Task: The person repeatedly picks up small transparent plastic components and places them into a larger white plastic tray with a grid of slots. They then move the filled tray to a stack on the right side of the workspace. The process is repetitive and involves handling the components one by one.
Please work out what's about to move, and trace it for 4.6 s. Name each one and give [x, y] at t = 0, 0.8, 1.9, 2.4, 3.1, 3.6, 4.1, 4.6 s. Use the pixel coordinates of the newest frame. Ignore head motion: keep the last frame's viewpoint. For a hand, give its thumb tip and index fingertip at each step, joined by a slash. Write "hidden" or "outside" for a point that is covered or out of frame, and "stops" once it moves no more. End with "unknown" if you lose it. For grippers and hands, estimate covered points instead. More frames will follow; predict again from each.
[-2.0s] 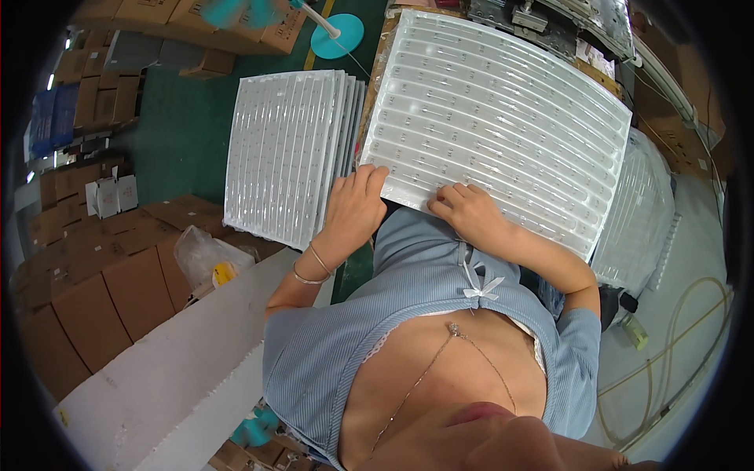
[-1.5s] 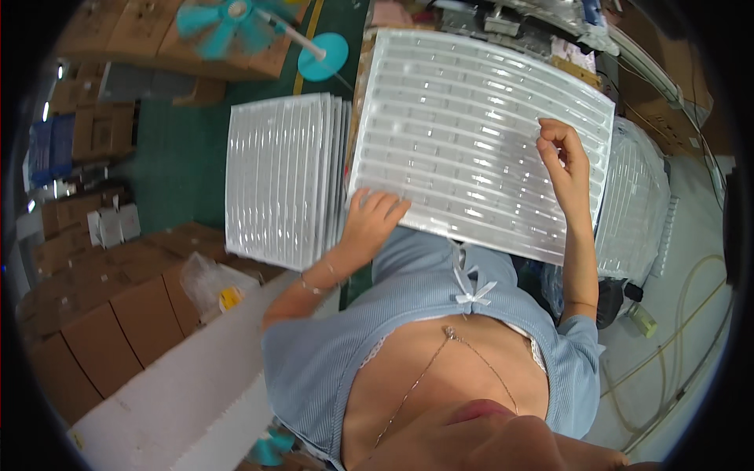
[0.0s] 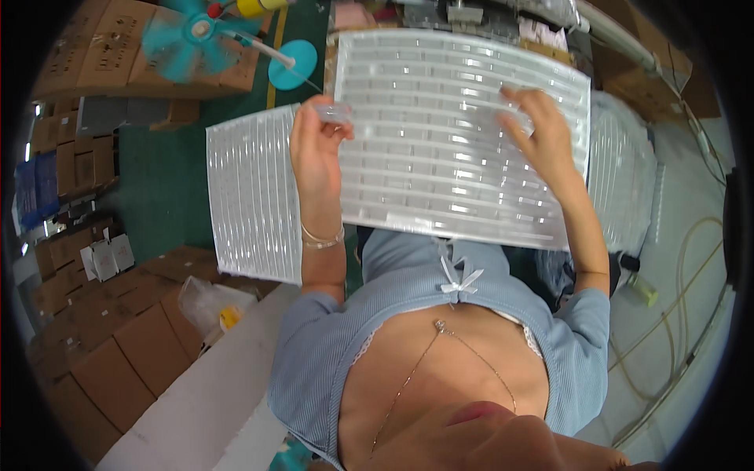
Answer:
small clear plastic component: hidden hidden [412, 73] [423, 211] hidden hidden hidden hidden
small clear plastic component: hidden [529, 113] outside hidden hidden outside [405, 93] [418, 225]
small clear plastic component: hidden hidden hidden [455, 223] [455, 220] [568, 18] outside hidden
left hand: [319, 117]/[331, 103] [398, 90]/[407, 71] [423, 91]/[413, 60] [411, 223]/[419, 212] [398, 134]/[405, 111] outside [413, 113]/[409, 76] [411, 239]/[424, 224]
right hand: [503, 120]/[505, 95] [518, 119]/[518, 104] outside [464, 226]/[452, 219] [464, 234]/[456, 226] [565, 31]/[566, 24] outside [482, 229]/[467, 213]

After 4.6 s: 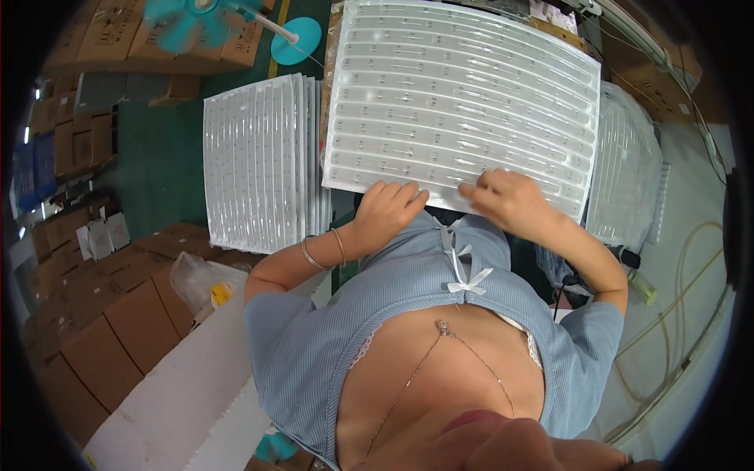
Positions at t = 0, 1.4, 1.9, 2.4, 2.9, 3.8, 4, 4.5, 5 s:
small clear plastic component: hidden outside [456, 139] [449, 197] hidden hidden hidden hidden hidden
small clear plastic component: hidden outside hidden hidden hidden outside [440, 41] [387, 127] hidden
small clear plastic component: hidden hidden hidden [502, 206] [588, 128] outside outside hidden hidden
small clear plastic component: hidden hidden hidden hidden hidden hidden hidden [513, 206] [544, 170]
left hand: [411, 210]/[424, 195] outside [458, 158]/[461, 132] [426, 210]/[445, 197] [454, 213]/[468, 200] outside [447, 55]/[443, 32] [375, 121]/[389, 113] [407, 95]/[420, 80]
right hand: [486, 203]/[470, 184] outside [557, 12]/outside [508, 220]/[501, 212] [585, 139]/[589, 133] outside outside [519, 221]/[514, 209] [541, 181]/[543, 164]

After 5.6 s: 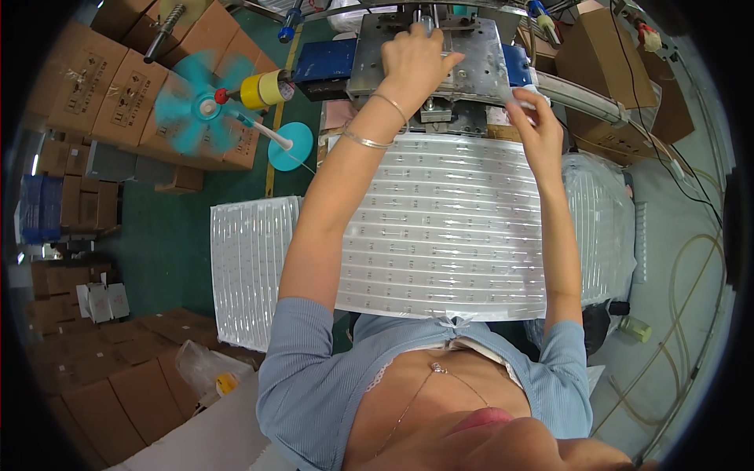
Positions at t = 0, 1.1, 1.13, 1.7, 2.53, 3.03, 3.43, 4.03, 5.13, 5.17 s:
small clear plastic component: [426, 28] [473, 306] [473, 306] hidden hidden hidden hidden hidden hidden hidden
small clear plastic component: [514, 99] hidden hidden hidden [450, 79] [493, 294] [481, 303] hidden hidden hidden
small clear plastic component: hidden [511, 306] [510, 306] [555, 222] [477, 49] hidden hidden hidden [482, 247] [489, 264]
small clear plastic component: hidden hidden hidden hidden hidden hidden [528, 301] [557, 209] hidden hidden
left hand: [456, 60]/[437, 36] [461, 320]/[466, 316] [459, 320]/[464, 316] [427, 233]/[439, 211] [457, 92]/[457, 72] [480, 310]/[489, 298] [470, 318]/[481, 310] [393, 179]/[404, 164] [479, 255]/[484, 236] [485, 271]/[491, 254]
right hand: [509, 104]/[512, 91] [514, 320]/[508, 310] [515, 320]/[509, 311] [553, 231]/[554, 220] [469, 48]/[473, 37] [523, 159]/[529, 132] [535, 315]/[526, 308] [555, 219]/[560, 195] [480, 77]/[504, 41] [502, 93]/[523, 63]

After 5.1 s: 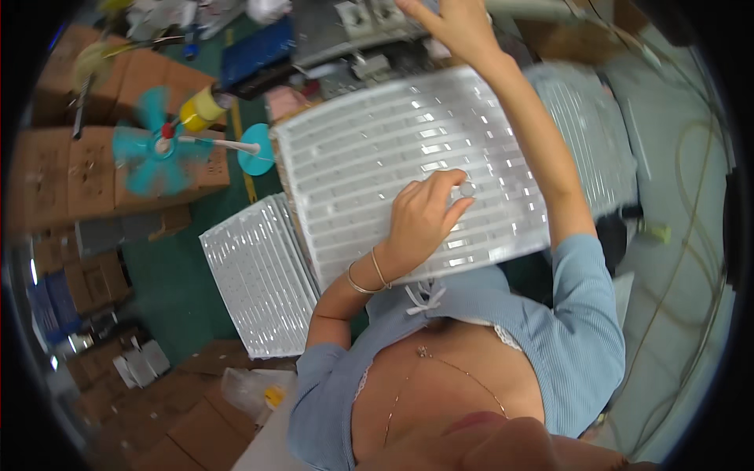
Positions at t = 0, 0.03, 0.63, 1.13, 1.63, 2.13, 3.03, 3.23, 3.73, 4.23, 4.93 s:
small clear plastic component: [464, 188] [478, 204] [548, 226] hidden hidden hidden hidden hidden hidden hidden hidden
small clear plastic component: hidden hidden hidden hidden hidden [442, 70] [524, 216] hidden hidden hidden hidden
left hand: [463, 197]/[462, 176] [476, 213]/[476, 193] [542, 240]/[547, 237] [519, 253]/[532, 242] [420, 44]/[403, 19] [446, 79]/[441, 62] [509, 246]/[523, 224] [531, 178]/[542, 161] [559, 118]/[560, 108] [551, 118]/[548, 113] [526, 89]/[516, 82]
right hand: [404, 11]/outside [433, 20]/outside [568, 188]/[556, 188] [579, 155]/[567, 150] [581, 153]/[573, 149] [580, 135]/[572, 132] [578, 182]/[577, 181] [589, 192]/[590, 192] [599, 204]/[595, 207] [601, 204]/[600, 210] [608, 205]/[608, 212]

